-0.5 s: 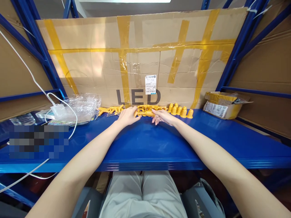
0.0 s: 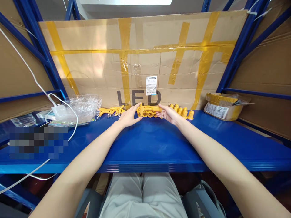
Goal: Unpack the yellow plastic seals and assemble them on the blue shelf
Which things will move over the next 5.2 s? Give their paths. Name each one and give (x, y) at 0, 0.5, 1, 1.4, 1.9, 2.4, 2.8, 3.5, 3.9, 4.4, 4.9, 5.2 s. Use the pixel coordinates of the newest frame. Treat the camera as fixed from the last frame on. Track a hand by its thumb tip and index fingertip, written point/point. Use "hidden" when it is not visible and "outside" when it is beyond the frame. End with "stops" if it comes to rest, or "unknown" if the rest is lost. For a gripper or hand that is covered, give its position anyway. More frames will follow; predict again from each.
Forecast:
yellow plastic seal with T-handle and sleeve: (148, 109) (148, 100) (140, 108) stops
yellow bell-shaped plastic sleeve: (191, 114) (191, 114) (191, 114) (191, 114) (190, 116) (193, 110) (173, 100) (155, 118) stops
yellow T-handle with metal spiral: hidden hidden hidden hidden hidden hidden hidden hidden (118, 111) (124, 114) stops
left hand: (142, 117)/(141, 104) (132, 114)/(131, 109) (132, 115)/(132, 113) (133, 116)/(132, 113) (133, 117)/(133, 114) (119, 112)/(121, 110) (116, 117)/(120, 111) (121, 115)/(122, 115) (126, 108)/(128, 110) (141, 121)/(139, 116) (132, 120)/(128, 118) (128, 119)/(125, 121)
right hand: (158, 104)/(157, 107) (149, 102)/(152, 100) (139, 110)/(140, 108) (149, 105)/(150, 100) (189, 109)/(193, 105) (191, 110)/(192, 109) (169, 102)/(170, 101) (152, 124)/(156, 122) stops

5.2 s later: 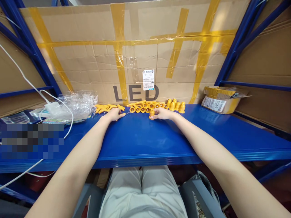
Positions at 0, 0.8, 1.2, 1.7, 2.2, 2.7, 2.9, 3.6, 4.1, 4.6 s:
yellow bell-shaped plastic sleeve: (152, 114) (154, 112) (152, 113) (150, 113) (148, 111) (148, 112) (147, 111) stops
yellow T-handle with metal spiral: (121, 113) (132, 109) (135, 111) (135, 112) (136, 111) (134, 112) stops
left hand: (125, 115)/(122, 117) (130, 110)/(133, 110) (133, 113)/(136, 114) (135, 113)/(137, 114) (135, 112)/(136, 113) (135, 114)/(135, 110) (134, 114)/(134, 111) stops
right hand: (150, 118)/(152, 117) (153, 116)/(154, 115) (152, 117)/(152, 114) (150, 116)/(149, 114) (147, 115)/(145, 112) (148, 115)/(145, 112) (148, 116)/(146, 108) (148, 113)/(149, 111) (148, 103)/(152, 116) (147, 113)/(147, 110)

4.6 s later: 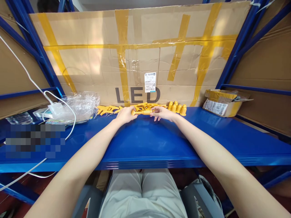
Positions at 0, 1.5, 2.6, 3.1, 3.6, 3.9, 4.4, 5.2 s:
yellow bell-shaped plastic sleeve: (147, 112) (153, 100) (142, 105) (142, 106) (142, 106) (142, 106) (142, 106) hidden
yellow T-handle with metal spiral: (135, 113) (145, 99) (139, 103) (140, 103) (140, 103) (140, 103) (140, 103) hidden
yellow bell-shaped plastic sleeve: hidden hidden hidden hidden hidden (174, 112) (160, 114) (152, 115)
yellow T-handle with metal spiral: hidden hidden hidden hidden hidden hidden (101, 108) (126, 117)
left hand: (137, 115)/(135, 111) (134, 110)/(133, 103) (132, 114)/(132, 112) (131, 115)/(132, 114) (117, 111)/(119, 109) (113, 115)/(115, 110) (111, 107)/(113, 107) (131, 117)/(129, 113)
right hand: (149, 115)/(149, 112) (154, 102)/(157, 99) (141, 107)/(139, 101) (175, 109)/(173, 108) (171, 114)/(170, 107) (172, 115)/(170, 111) (158, 118)/(160, 116) (155, 118)/(152, 114)

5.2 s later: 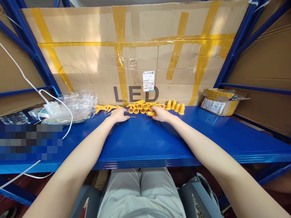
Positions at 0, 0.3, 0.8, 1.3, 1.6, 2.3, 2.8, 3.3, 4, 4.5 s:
yellow bell-shaped plastic sleeve: (151, 114) (150, 114) (149, 114) (147, 111) stops
yellow T-handle with metal spiral: (125, 116) (125, 117) (129, 114) (133, 112) stops
left hand: (129, 117)/(127, 112) (123, 118)/(123, 113) (128, 116)/(129, 114) (133, 113)/(134, 111) stops
right hand: (154, 117)/(151, 113) (152, 117)/(148, 113) (150, 117)/(147, 113) (148, 114)/(145, 110) (148, 115)/(145, 110) (147, 111)/(148, 114) (149, 106)/(150, 111) (148, 105)/(150, 116) (149, 104)/(151, 116) (148, 109)/(152, 114)

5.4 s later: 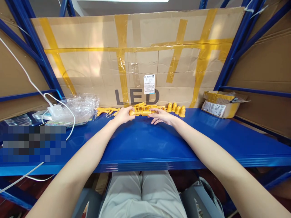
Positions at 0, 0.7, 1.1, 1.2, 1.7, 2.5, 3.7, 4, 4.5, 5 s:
yellow bell-shaped plastic sleeve: (145, 113) (146, 113) (146, 114) (146, 114) (145, 114) (146, 113) (133, 108) stops
yellow T-handle with metal spiral: (133, 113) (134, 113) (134, 114) (134, 114) (134, 114) (134, 113) (130, 106) stops
left hand: (135, 116)/(134, 112) (137, 116)/(134, 112) (138, 116)/(135, 113) (138, 116)/(136, 113) (138, 117)/(135, 113) (137, 116)/(135, 111) (130, 114)/(130, 113) (130, 114)/(130, 115) (122, 111)/(123, 111) (116, 117)/(118, 113)
right hand: (147, 113)/(148, 111) (148, 111)/(150, 115) (148, 108)/(151, 117) (148, 108)/(150, 117) (147, 113)/(149, 114) (148, 111)/(150, 110) (134, 111)/(130, 104) (146, 104)/(142, 98) (181, 107)/(185, 103) unknown

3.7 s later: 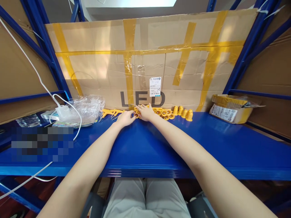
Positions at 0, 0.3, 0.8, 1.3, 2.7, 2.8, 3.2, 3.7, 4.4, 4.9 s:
yellow bell-shaped plastic sleeve: (189, 116) (189, 116) (189, 117) hidden (153, 120) (153, 120) (153, 119) (155, 118) stops
yellow T-handle with metal spiral: hidden hidden hidden (114, 115) (133, 109) (134, 109) (138, 114) (140, 117) stops
left hand: (135, 116)/(135, 116) (136, 117)/(135, 117) (127, 113)/(128, 113) (121, 120)/(122, 115) (141, 113)/(139, 110) (143, 114)/(141, 111) (146, 111)/(144, 110) (145, 121)/(140, 108) (141, 119)/(142, 116) (141, 119)/(141, 115)
right hand: (139, 113)/(135, 106) (151, 107)/(148, 100) (189, 111)/(192, 107) unknown

